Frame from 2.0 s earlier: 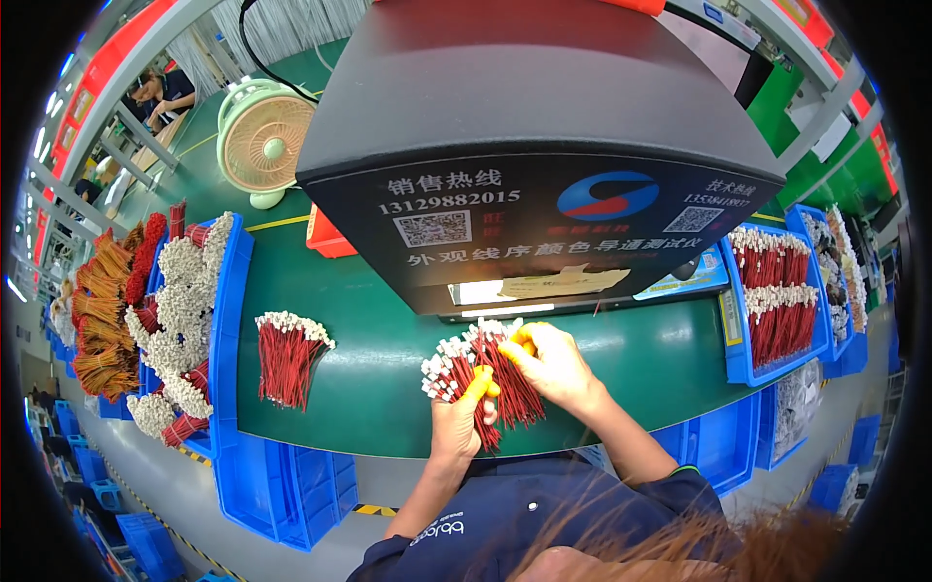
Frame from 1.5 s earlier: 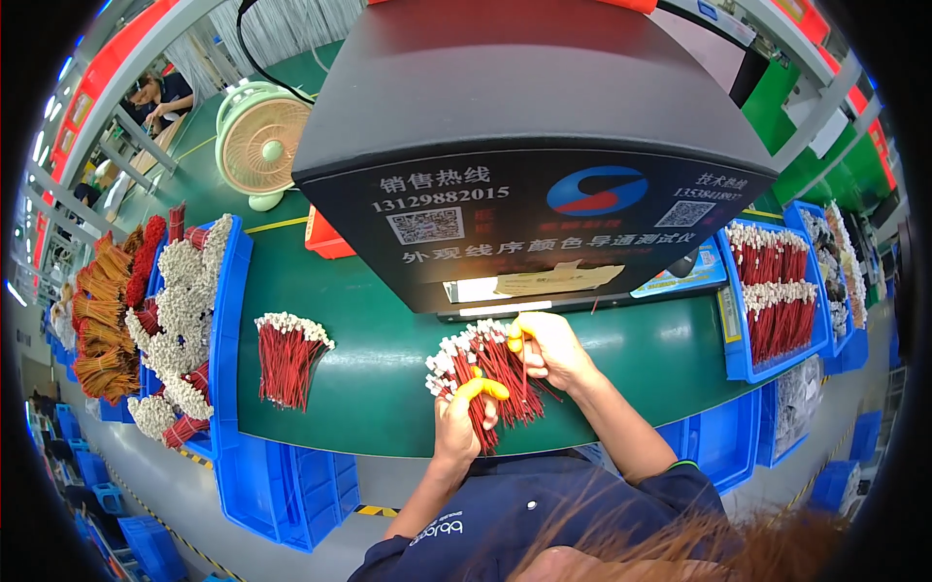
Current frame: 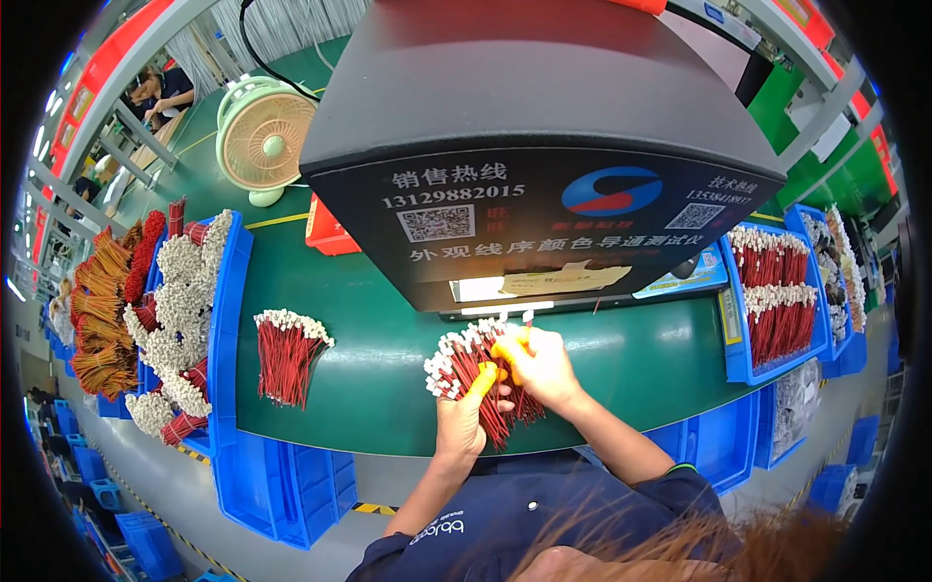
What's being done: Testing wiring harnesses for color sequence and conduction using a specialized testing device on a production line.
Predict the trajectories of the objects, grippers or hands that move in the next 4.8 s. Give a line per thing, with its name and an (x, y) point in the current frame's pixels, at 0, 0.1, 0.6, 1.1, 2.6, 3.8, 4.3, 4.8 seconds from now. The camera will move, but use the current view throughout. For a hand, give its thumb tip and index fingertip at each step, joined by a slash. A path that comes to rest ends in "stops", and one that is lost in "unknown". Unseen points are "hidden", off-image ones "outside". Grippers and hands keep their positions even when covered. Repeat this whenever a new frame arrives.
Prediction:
bundle of red wires with white connectors: (462, 380) (459, 381) (466, 378) (454, 382) (441, 396) (405, 401) (396, 368) (405, 384)
bundle of red wires with white connectors: (517, 393) (517, 393) (517, 393) (517, 393) (494, 378) (578, 459) (812, 297) (807, 316)
left hand: (488, 369)/(487, 361) (485, 369)/(485, 363) (488, 370)/(491, 359) (476, 374)/(477, 365) (452, 383)/(457, 370) (403, 386)/(412, 377) (414, 374)/(414, 371) (426, 362)/(427, 356)
right hand: (501, 342)/(497, 356) (518, 321)/(517, 342) (494, 361)/(494, 356) (514, 324)/(506, 339) (523, 327)/(519, 350) (520, 454)/(513, 441) (783, 285)/(793, 275) (803, 312)/(813, 315)

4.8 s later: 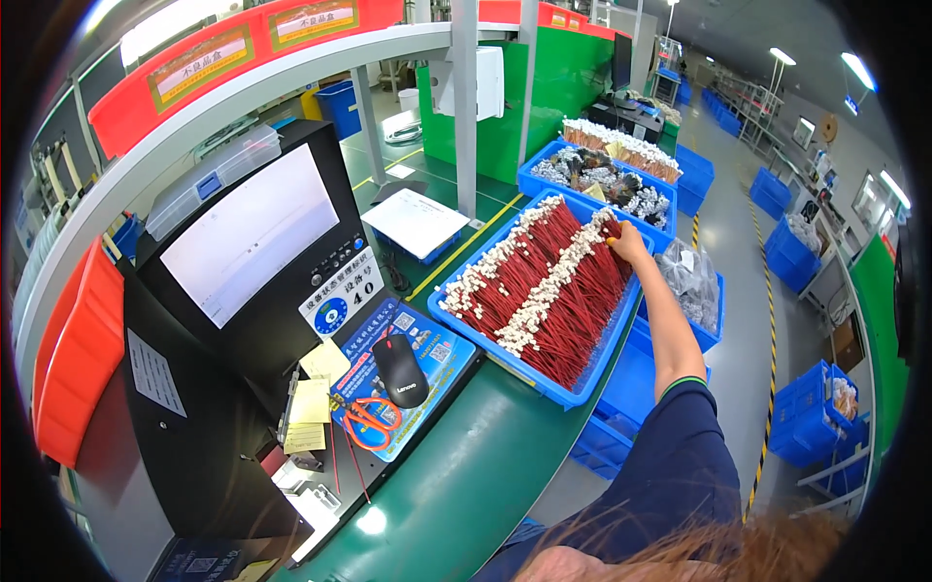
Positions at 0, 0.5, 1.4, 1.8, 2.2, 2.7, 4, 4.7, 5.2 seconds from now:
bundle of red wires with white connectors: outside outside outside (344, 577) outside outside outside outside outside
left hand: (340, 579)/(341, 573) outside (350, 581)/(348, 571) (364, 573)/(361, 566) (351, 581)/(349, 576) (353, 581)/(353, 569) (361, 574)/(358, 569) outside (359, 576)/(356, 571)
right hand: (609, 239)/(621, 228) (598, 232)/(599, 216) (363, 569)/(355, 563) (349, 563)/(351, 561) (343, 533)/(349, 541) (352, 570)/(352, 564) (353, 570)/(358, 570) (345, 536)/(356, 548) (345, 566)/(349, 560)

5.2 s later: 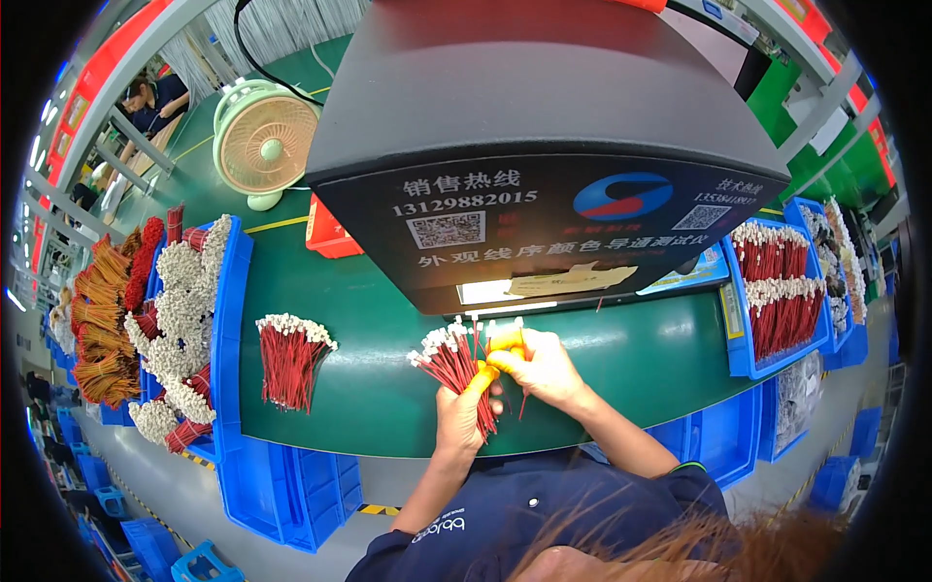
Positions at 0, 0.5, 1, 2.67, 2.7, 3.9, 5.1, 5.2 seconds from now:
left hand: (487, 372)/(484, 366) (478, 371)/(479, 368) (485, 370)/(483, 361) (465, 382)/(467, 371) (467, 380)/(469, 371) (478, 373)/(478, 365) stops
right hand: (495, 353)/(496, 351) (522, 321)/(522, 339) (505, 348)/(513, 330) (524, 318)/(518, 337) (523, 320)/(516, 339) (528, 313)/(513, 341) (505, 340)/(502, 346) (521, 318)/(517, 341)

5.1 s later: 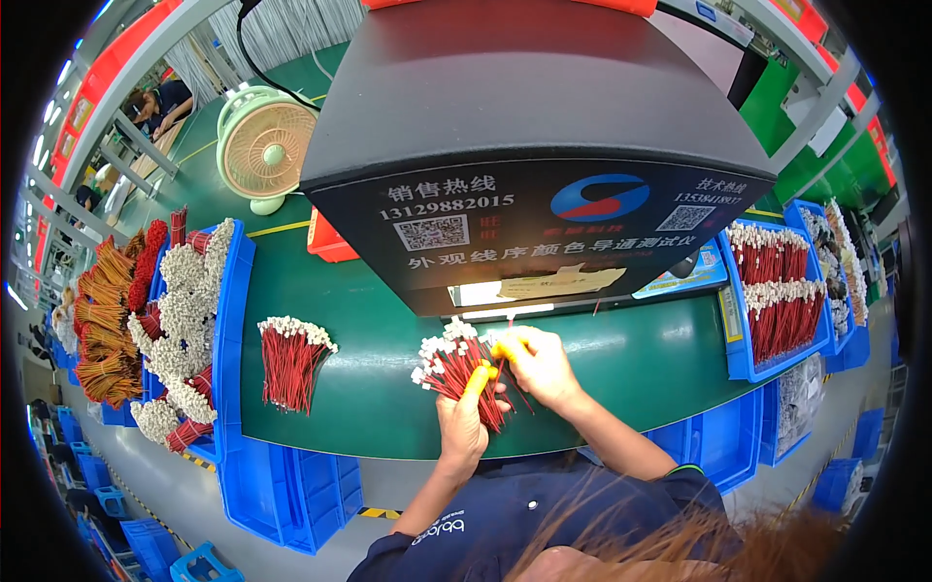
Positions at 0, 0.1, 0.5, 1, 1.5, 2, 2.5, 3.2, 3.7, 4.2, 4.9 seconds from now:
bundle of red wires with white connectors: (457, 375) (450, 376) (458, 376) (453, 375) (452, 374) (452, 366) (444, 362) (446, 362) (440, 369) (449, 379) (455, 380)
left hand: (482, 369)/(481, 360) (476, 373)/(475, 363) (489, 372)/(487, 363) (485, 373)/(482, 364) (478, 371)/(479, 364) (479, 363)/(484, 356) (465, 356)/(477, 351) (470, 357)/(478, 350) (466, 366)/(465, 354) (476, 376)/(476, 367) (467, 369)/(480, 359)
right hand: (500, 343)/(498, 349) (516, 321)/(513, 344) (491, 359)/(488, 362) (510, 330)/(509, 341) (503, 344)/(500, 364) (501, 364)/(501, 384) (513, 329)/(510, 349) (484, 373)/(497, 385) (510, 335)/(512, 348) (519, 318)/(506, 335) (514, 327)/(513, 346)

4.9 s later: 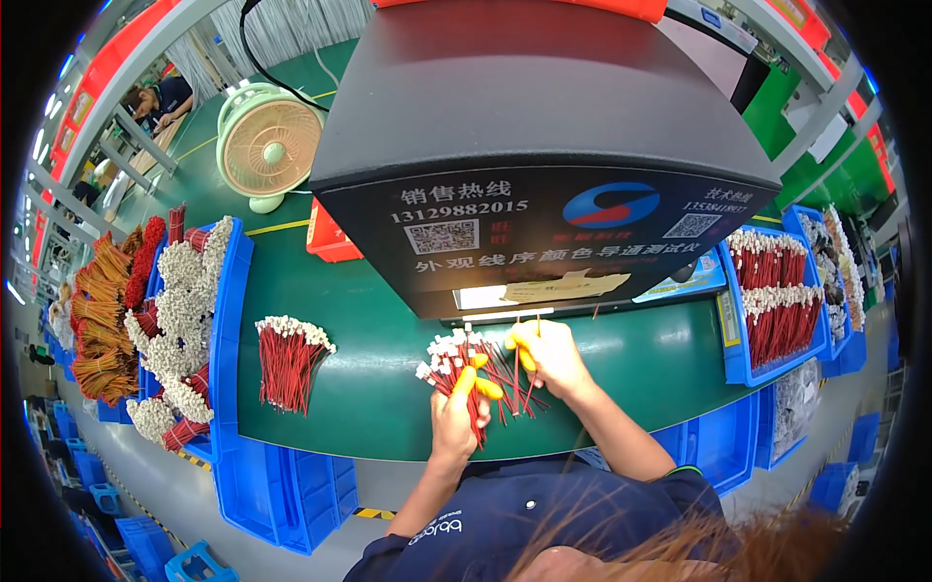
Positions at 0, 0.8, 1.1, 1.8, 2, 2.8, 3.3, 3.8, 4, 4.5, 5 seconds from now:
left hand: (467, 371)/(480, 360) (475, 374)/(475, 365) (473, 373)/(474, 360) (458, 373)/(459, 362) (461, 374)/(461, 364) (483, 368)/(483, 358) (475, 370)/(475, 365) (491, 369)/(495, 364) (483, 373)/(489, 373) (479, 372)/(482, 366) (473, 374)/(475, 364)
right hand: (515, 329)/(513, 349) (519, 328)/(514, 348) (506, 345)/(504, 351) (508, 335)/(507, 349) (515, 321)/(500, 350) (501, 354)/(494, 356) (518, 323)/(514, 339) (503, 361)/(508, 364) (513, 356)/(511, 373) (500, 342)/(494, 349) (521, 327)/(515, 345)

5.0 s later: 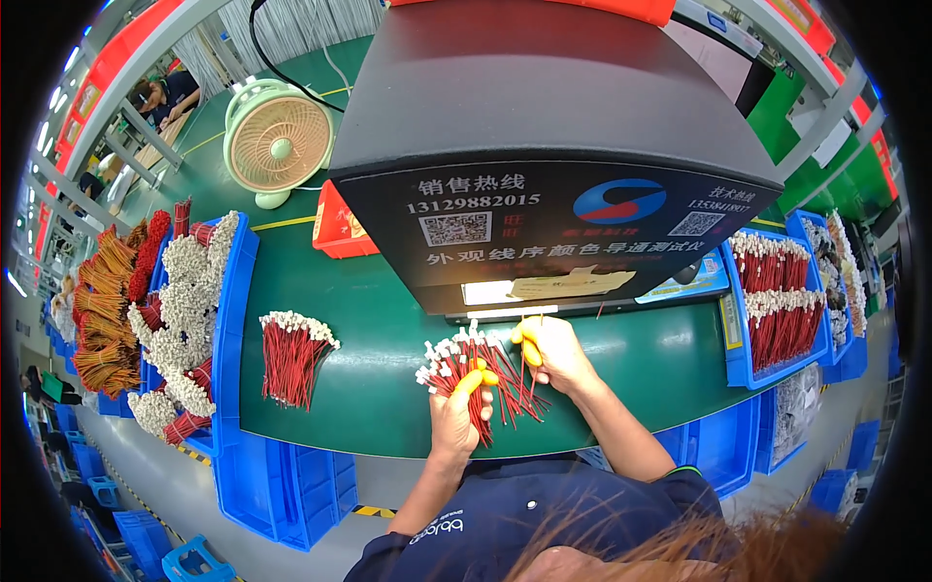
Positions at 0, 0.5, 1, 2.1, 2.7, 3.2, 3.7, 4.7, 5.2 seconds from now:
bundle of red wires with white connectors: (456, 380) (464, 379) (466, 375) (456, 377) (416, 377) (440, 377) (444, 375) (458, 374) (453, 373)
left hand: (475, 372)/(477, 363) (488, 370)/(490, 357) (492, 367)/(492, 359) (483, 376)/(486, 369) (441, 378)/(444, 368) (467, 379)/(468, 372) (471, 374)/(477, 368) (481, 374)/(485, 371) (471, 379)/(480, 373)
right hand: (523, 326)/(517, 344) (497, 360)/(492, 357) (501, 348)/(502, 331) (494, 372)/(487, 354) (530, 336)/(521, 347) (522, 322)/(511, 337) (520, 329)/(514, 349) (524, 325)/(513, 339) (520, 325)/(518, 345)

